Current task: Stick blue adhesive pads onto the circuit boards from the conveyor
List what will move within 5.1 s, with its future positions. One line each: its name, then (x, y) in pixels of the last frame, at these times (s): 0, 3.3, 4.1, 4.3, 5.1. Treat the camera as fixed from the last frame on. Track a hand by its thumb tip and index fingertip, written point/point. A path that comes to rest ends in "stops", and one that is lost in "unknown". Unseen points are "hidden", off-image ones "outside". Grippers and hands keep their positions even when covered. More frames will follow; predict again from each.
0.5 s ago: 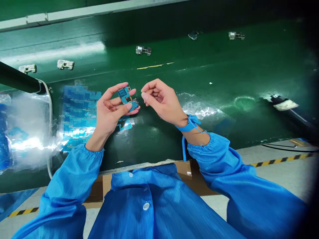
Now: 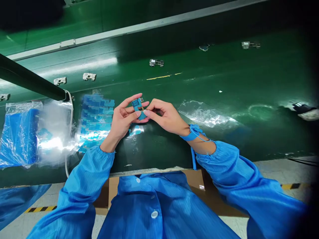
circuit board with blue pad: (139, 108) hidden (142, 59) stops
small circuit board: (60, 81) hidden hidden hidden (124, 106)
blue adhesive pad: (136, 131) (136, 131) (134, 129) (135, 126) (136, 111)
left hand: (145, 111)/(140, 95) (115, 104)/(120, 94) (137, 133)/(144, 103) (138, 134)/(143, 105) (140, 109)/(133, 91)
right hand: (143, 113)/(148, 117) (140, 122)/(146, 120) (141, 126)/(145, 125) (140, 124)/(146, 124) (147, 110)/(150, 112)

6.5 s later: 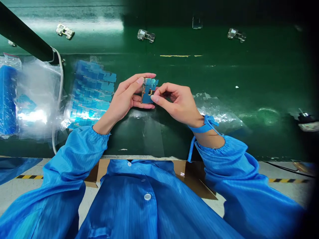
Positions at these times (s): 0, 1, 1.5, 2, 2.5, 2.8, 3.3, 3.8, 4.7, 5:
left hand: (145, 77)/(154, 77) (147, 77)/(155, 77) (148, 78)/(156, 78) (148, 78)/(156, 78) (149, 79)/(156, 78) (148, 79)/(156, 78) (149, 79)/(157, 79) (149, 80)/(157, 80) (154, 89)/(155, 78) (157, 91)/(156, 78)

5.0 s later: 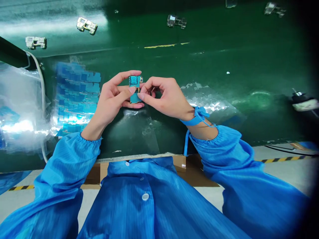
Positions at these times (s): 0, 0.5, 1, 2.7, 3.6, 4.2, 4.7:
small circuit board: (135, 89) (142, 71) hidden hidden hidden hidden hidden
small circuit board: (36, 42) (36, 42) (36, 42) hidden (88, 135) outside outside
blue adhesive pad: (135, 89) (134, 80) (137, 80) (195, 1) stops
blue adhesive pad: hidden hidden hidden (131, 96) (129, 85) (146, 65) (139, 84)
clear backing film: (143, 126) (143, 126) (143, 126) (136, 110) (127, 111) (23, 135) hidden
left hand: (140, 87)/(139, 73) (135, 83)/(133, 64) (141, 92)/(133, 65) unknown
right hand: (135, 97)/(144, 98) (140, 86)/(145, 85) (137, 90)/(141, 95) (132, 102)/(130, 93) (132, 91)/(131, 83) (143, 77)/(141, 70) (141, 83)/(138, 70)

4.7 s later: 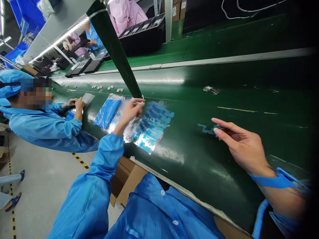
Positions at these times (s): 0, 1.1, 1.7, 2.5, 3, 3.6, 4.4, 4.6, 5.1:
small circuit board: (137, 104) (198, 121) (207, 126) (208, 129) stops
blue adhesive pad: (209, 129) (216, 124) (211, 127) (208, 129) stops
left hand: (143, 103)/(144, 102) (201, 116)/(203, 114) (212, 124)/(210, 118) (205, 117)/(211, 119) (207, 118)/(213, 120) (206, 118)/(214, 120) (207, 118)/(214, 121) (206, 117)/(214, 121) (203, 114)/(216, 121)
right hand: (212, 130)/(211, 120) (216, 128)/(219, 132) (211, 133)/(213, 136) (209, 135)/(212, 139) (207, 136)/(214, 140) (209, 136)/(213, 140) (206, 136)/(214, 139) stops

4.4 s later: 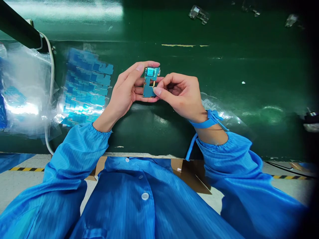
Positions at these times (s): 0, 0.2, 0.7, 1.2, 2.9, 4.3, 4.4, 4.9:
small circuit board: (151, 82) (150, 82) (150, 82) (150, 83) (139, 85) (184, 28) stops
blue adhesive pad: (151, 82) (150, 82) (150, 82) (150, 83) (139, 85) (184, 28) stops
clear sheet of blue pads: hidden hidden hidden hidden hidden (105, 93) (111, 91) (153, 119)
left hand: (147, 61)/(157, 65) (146, 60)/(157, 65) (140, 54)/(158, 65) (141, 59)/(160, 66) (150, 61)/(155, 53) (171, 121)/(165, 114) (164, 111)/(162, 106) (157, 88)/(154, 91)
right hand: (150, 93)/(159, 93) (149, 92)/(158, 94) (150, 93)/(159, 94) (150, 92)/(159, 94) (168, 94)/(164, 96) (104, 114)/(100, 96) (107, 115)/(103, 99) (159, 112)/(151, 98)

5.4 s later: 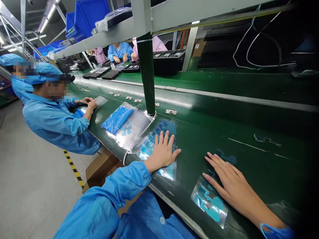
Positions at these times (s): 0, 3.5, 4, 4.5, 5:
small circuit board: hidden (129, 95) (165, 160) (169, 169) (166, 165)
clear sheet of blue pads: (213, 193) (215, 175) stops
left hand: (181, 150)/(173, 136) (128, 88)/(129, 89) (169, 169)/(172, 156) (177, 170)/(181, 165) (175, 167)/(175, 163)

